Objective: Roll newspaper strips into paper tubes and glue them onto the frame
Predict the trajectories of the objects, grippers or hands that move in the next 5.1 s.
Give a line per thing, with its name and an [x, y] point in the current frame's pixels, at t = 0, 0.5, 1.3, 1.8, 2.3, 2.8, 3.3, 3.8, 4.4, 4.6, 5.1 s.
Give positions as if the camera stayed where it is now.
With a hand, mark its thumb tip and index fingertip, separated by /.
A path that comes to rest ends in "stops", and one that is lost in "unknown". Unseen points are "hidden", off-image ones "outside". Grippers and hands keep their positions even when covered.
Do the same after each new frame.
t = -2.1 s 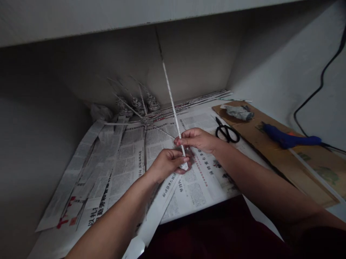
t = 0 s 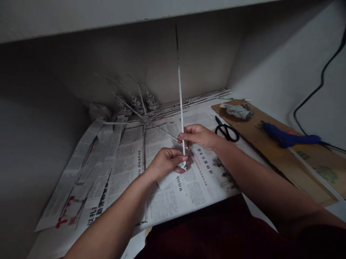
rolled newspaper tube: [181, 98] [179, 97] [180, 99] [182, 97] [192, 93] [217, 94] [225, 124] [241, 201] [242, 182] [223, 174] [216, 183]
left hand: [189, 157]/[191, 159] [189, 158]/[192, 161] [188, 160]/[191, 159] [189, 160]/[191, 159] [183, 158]/[184, 149] [160, 151]/[163, 142] [114, 172]/[117, 170] [131, 169]/[127, 167] [153, 124]/[157, 127] [145, 129]/[149, 130] [135, 129]/[140, 132]
right hand: [180, 136]/[180, 139] [180, 140]/[179, 142] [181, 137]/[182, 140] [180, 139]/[182, 141] [179, 135]/[182, 137] [171, 135]/[173, 137] [129, 167]/[133, 164] [162, 185]/[159, 176] [199, 208]/[187, 187] [222, 179]/[220, 170] [209, 184]/[209, 182]

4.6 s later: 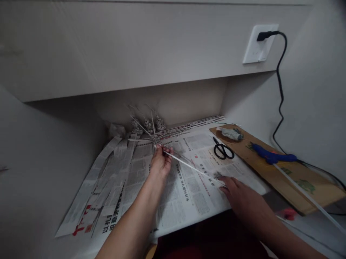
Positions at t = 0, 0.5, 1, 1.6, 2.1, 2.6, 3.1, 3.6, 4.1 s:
rolled newspaper tube: [222, 182] [216, 188] [214, 195] [211, 190] [209, 186] [211, 187] [212, 184] [214, 185] [210, 185]
left hand: [158, 145]/[162, 146] [151, 144]/[156, 147] [153, 145]/[157, 148] [156, 145]/[159, 148] [161, 143]/[166, 145] [172, 146]/[176, 146] [176, 149]/[179, 147] [175, 148]/[179, 147] [178, 150]/[181, 149]
right hand: [222, 187]/[220, 180] [211, 189]/[211, 189] [204, 190]/[204, 197] [198, 181]/[199, 189] [198, 173]/[200, 184] [199, 171]/[200, 184] [199, 169]/[201, 181] [199, 168]/[199, 179] [194, 165]/[195, 175]

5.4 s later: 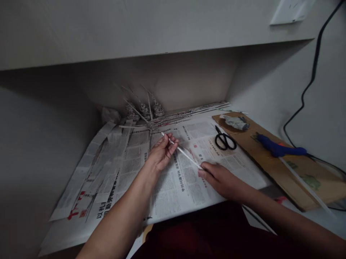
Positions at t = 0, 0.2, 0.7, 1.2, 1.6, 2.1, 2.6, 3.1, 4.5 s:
rolled newspaper tube: [208, 175] [211, 181] [207, 174] [205, 178] [205, 177] [204, 176] [200, 168] [201, 170] [205, 174]
left hand: [167, 136]/[171, 136] [167, 136]/[171, 135] [160, 133]/[164, 132] [164, 135]/[168, 134] [166, 135]/[170, 135] [169, 136]/[173, 135] [170, 137]/[173, 135] [175, 140]/[177, 136] [174, 140]/[177, 137]
right hand: [200, 171]/[203, 178] [209, 173]/[213, 189] [219, 181]/[219, 202] [205, 172]/[202, 188] [197, 165]/[199, 177] [192, 159]/[192, 171] [187, 160]/[191, 165] [186, 156]/[187, 164] [188, 152]/[189, 164]

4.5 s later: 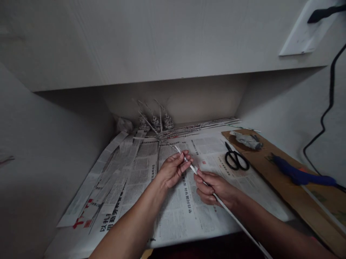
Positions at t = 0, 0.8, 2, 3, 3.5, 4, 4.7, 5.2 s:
rolled newspaper tube: [215, 196] [216, 197] [214, 195] [218, 208] [220, 214] [220, 209] stops
blue hot glue gun: [298, 175] [298, 175] [298, 175] [301, 176] [315, 168] [241, 177] [223, 177] [216, 182]
left hand: [184, 156]/[187, 153] [184, 155]/[187, 153] [188, 159]/[189, 156] [187, 161]/[189, 159] [188, 159]/[188, 158] [193, 163]/[192, 160] stops
right hand: [197, 170]/[198, 183] [196, 168]/[196, 180] [186, 155]/[186, 154] [316, 182]/[302, 173] [318, 177]/[310, 168] [242, 186]/[234, 178] [224, 185]/[219, 183] [226, 189]/[214, 176]

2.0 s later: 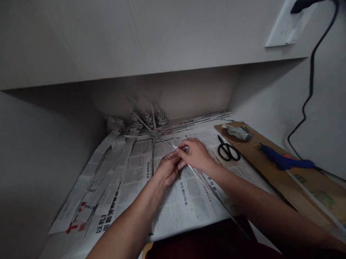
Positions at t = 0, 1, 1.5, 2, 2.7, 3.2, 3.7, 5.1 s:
rolled newspaper tube: [208, 186] [212, 197] [214, 203] [214, 198] [215, 197] [215, 196] [215, 195] [215, 200]
blue hot glue gun: [283, 160] [285, 161] [297, 153] [231, 166] [215, 168] [209, 173] [212, 174] [252, 163]
left hand: [182, 154]/[183, 151] [181, 155]/[183, 153] [182, 154]/[182, 152] [187, 157]/[186, 155] stops
right hand: [179, 149]/[179, 149] [298, 166]/[286, 159] [300, 161]/[294, 154] [233, 175]/[226, 168] [217, 175]/[212, 174] [219, 179]/[207, 168] [222, 178]/[210, 166] [259, 167]/[248, 157]

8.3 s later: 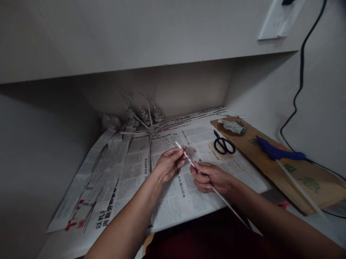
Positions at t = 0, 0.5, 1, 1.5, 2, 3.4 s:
left hand: [184, 151]/[185, 149] [183, 150]/[184, 149] [179, 147]/[179, 146] [178, 146]/[180, 145] [173, 143]/[174, 143] [153, 137]/[159, 144]
right hand: [195, 162]/[195, 173] [196, 162]/[195, 173] [193, 164]/[192, 175] [195, 163]/[195, 175] [201, 167]/[199, 182] [177, 123]/[178, 125]

